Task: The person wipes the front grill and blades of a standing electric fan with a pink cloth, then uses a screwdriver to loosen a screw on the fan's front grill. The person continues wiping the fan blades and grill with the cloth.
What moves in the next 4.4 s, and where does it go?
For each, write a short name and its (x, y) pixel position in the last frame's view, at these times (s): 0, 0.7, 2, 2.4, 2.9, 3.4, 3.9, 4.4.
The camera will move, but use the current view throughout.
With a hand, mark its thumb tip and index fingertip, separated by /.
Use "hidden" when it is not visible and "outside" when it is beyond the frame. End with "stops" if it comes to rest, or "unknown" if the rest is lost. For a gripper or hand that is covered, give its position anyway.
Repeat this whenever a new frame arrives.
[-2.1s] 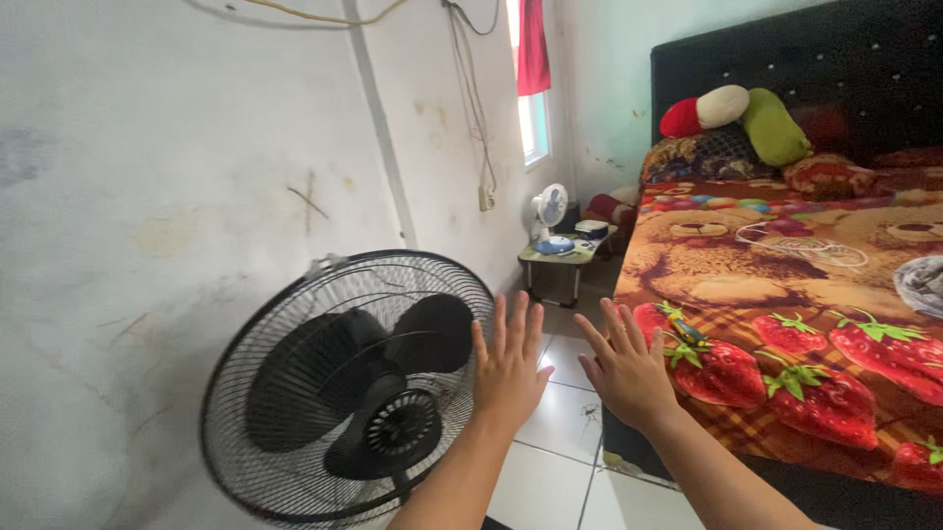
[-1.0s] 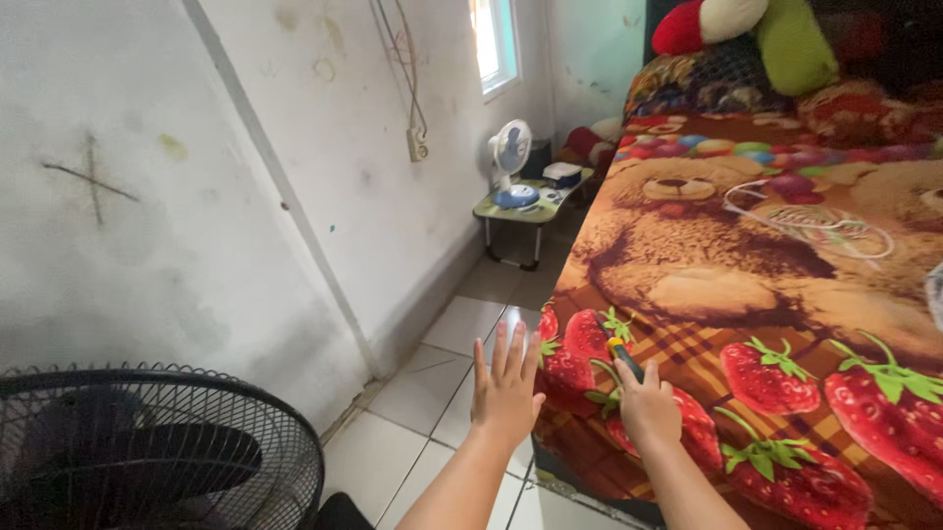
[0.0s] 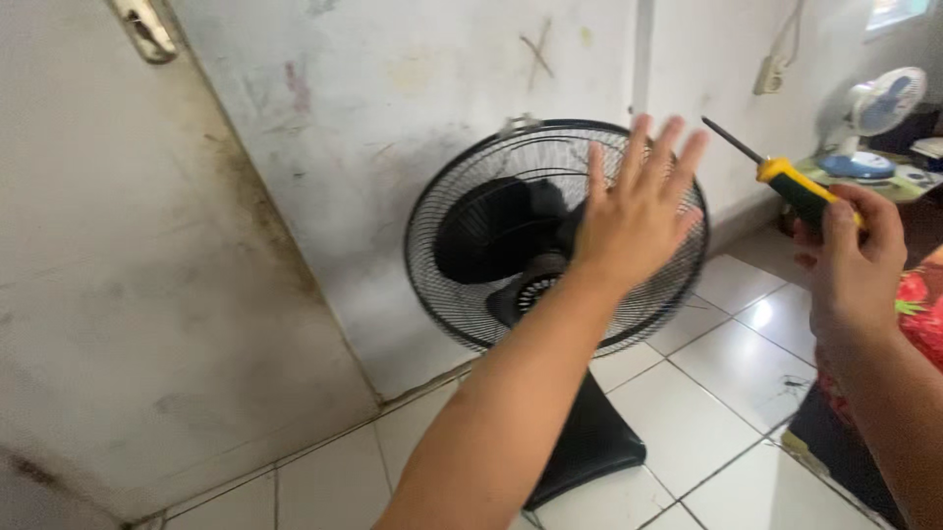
green and yellow screwdriver: (781, 177) (641, 97) (637, 144) (630, 145) (632, 148) (629, 148) (629, 127) (629, 162)
left hand: (697, 216)/(699, 134) (550, 147)/(522, 156) (563, 187)/(516, 157) (563, 192)/(516, 158) (566, 195)/(518, 160) stops
right hand: (836, 208)/(835, 193) (705, 87)/(713, 84) (698, 126)/(712, 112) (689, 121)/(708, 113) (692, 149)/(696, 123) (690, 116)/(679, 124) (696, 141)/(678, 95) (700, 137)/(697, 133)

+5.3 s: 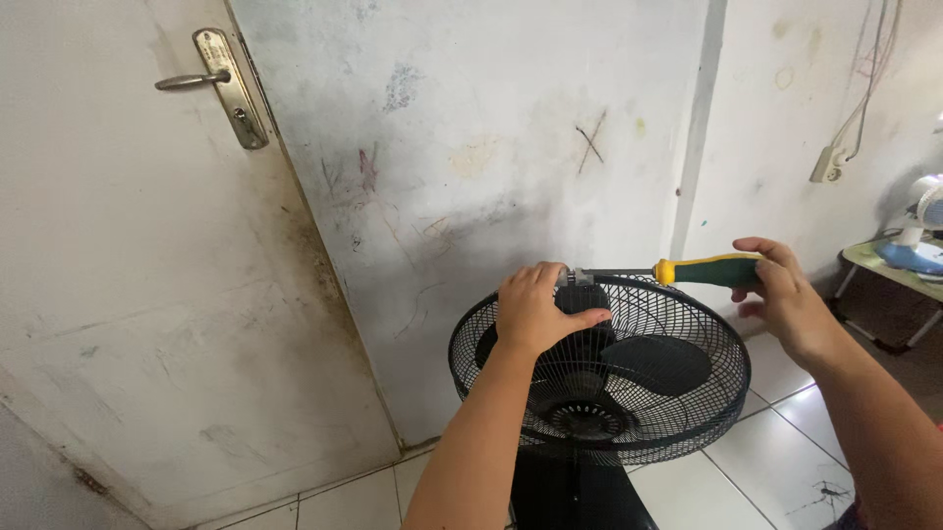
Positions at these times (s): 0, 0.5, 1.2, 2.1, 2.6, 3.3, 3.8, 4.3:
left hand: (609, 324)/(559, 272) (610, 324)/(554, 242) stops
right hand: (764, 259)/(736, 247) (748, 266)/(732, 236) (762, 246)/(747, 224) (748, 244)/(728, 244) (747, 252)/(736, 267) (750, 253)/(739, 248) (755, 248)/(734, 260) (748, 265)/(738, 267)

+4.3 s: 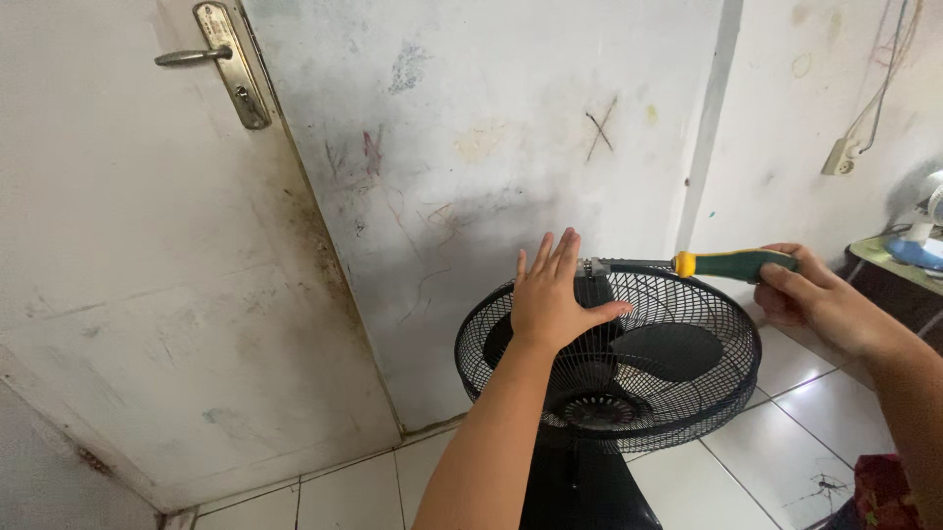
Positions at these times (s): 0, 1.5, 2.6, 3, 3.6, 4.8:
right hand: (771, 263)/(759, 264) (779, 240)/(782, 241) (793, 234)/(785, 268) (792, 235)/(783, 247) (787, 272)/(789, 239) (793, 235)/(785, 268)

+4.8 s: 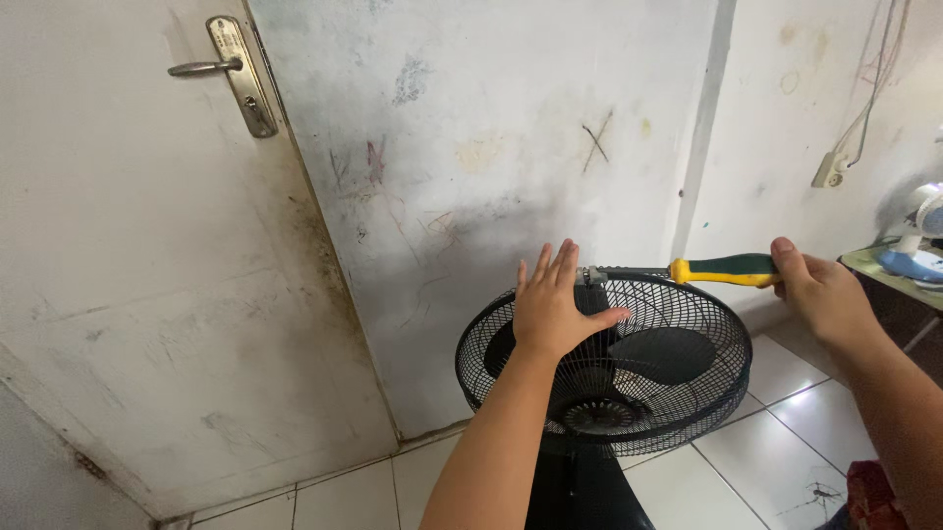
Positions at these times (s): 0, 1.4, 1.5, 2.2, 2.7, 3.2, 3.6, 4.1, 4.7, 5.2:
left hand: (631, 323)/(570, 247) (631, 321)/(570, 244) (632, 324)/(570, 246) (613, 314)/(568, 262) (617, 318)/(561, 252) stops
right hand: (780, 241)/(774, 274) (766, 249)/(752, 247) (768, 253)/(754, 264) (758, 255)/(758, 256) (770, 266)/(763, 285) (771, 248)/(740, 251) (764, 255)/(747, 274) (770, 267)/(738, 262) (761, 249)/(751, 277) (775, 276)/(770, 265)

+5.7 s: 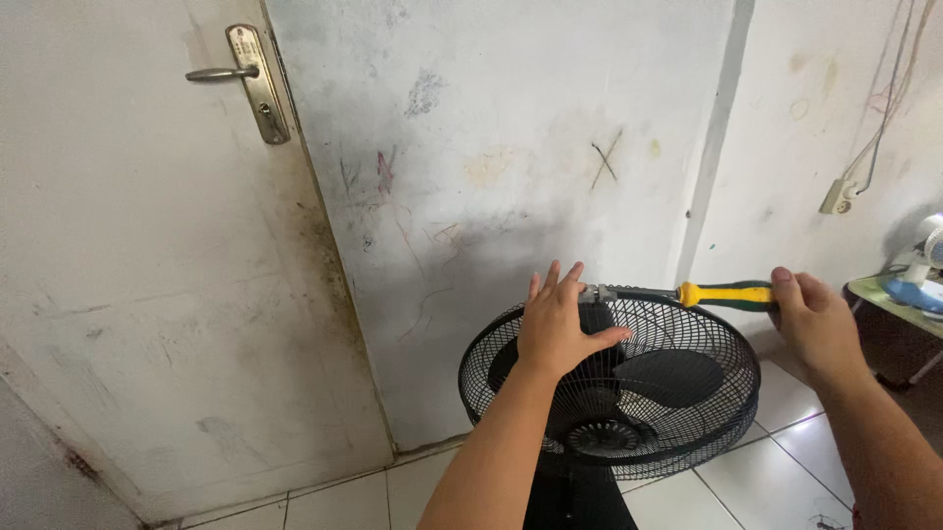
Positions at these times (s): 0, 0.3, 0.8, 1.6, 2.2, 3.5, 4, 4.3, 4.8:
right hand: (778, 272)/(764, 293) (776, 278)/(767, 270) (778, 278)/(757, 308) (778, 296)/(779, 274) (780, 283)/(765, 329) (770, 271)/(754, 278) (783, 287)/(767, 334) (772, 275)/(758, 274) (787, 278)/(783, 329)

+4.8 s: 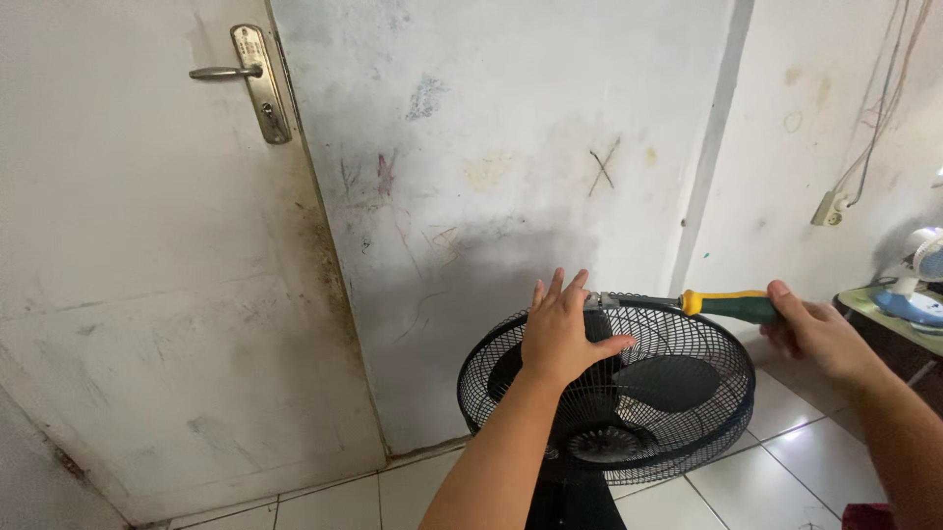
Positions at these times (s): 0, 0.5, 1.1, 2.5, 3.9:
right hand: (780, 286)/(775, 337) (770, 284)/(752, 273) (775, 274)/(756, 286) (769, 307)/(749, 300) (762, 300)/(754, 293)

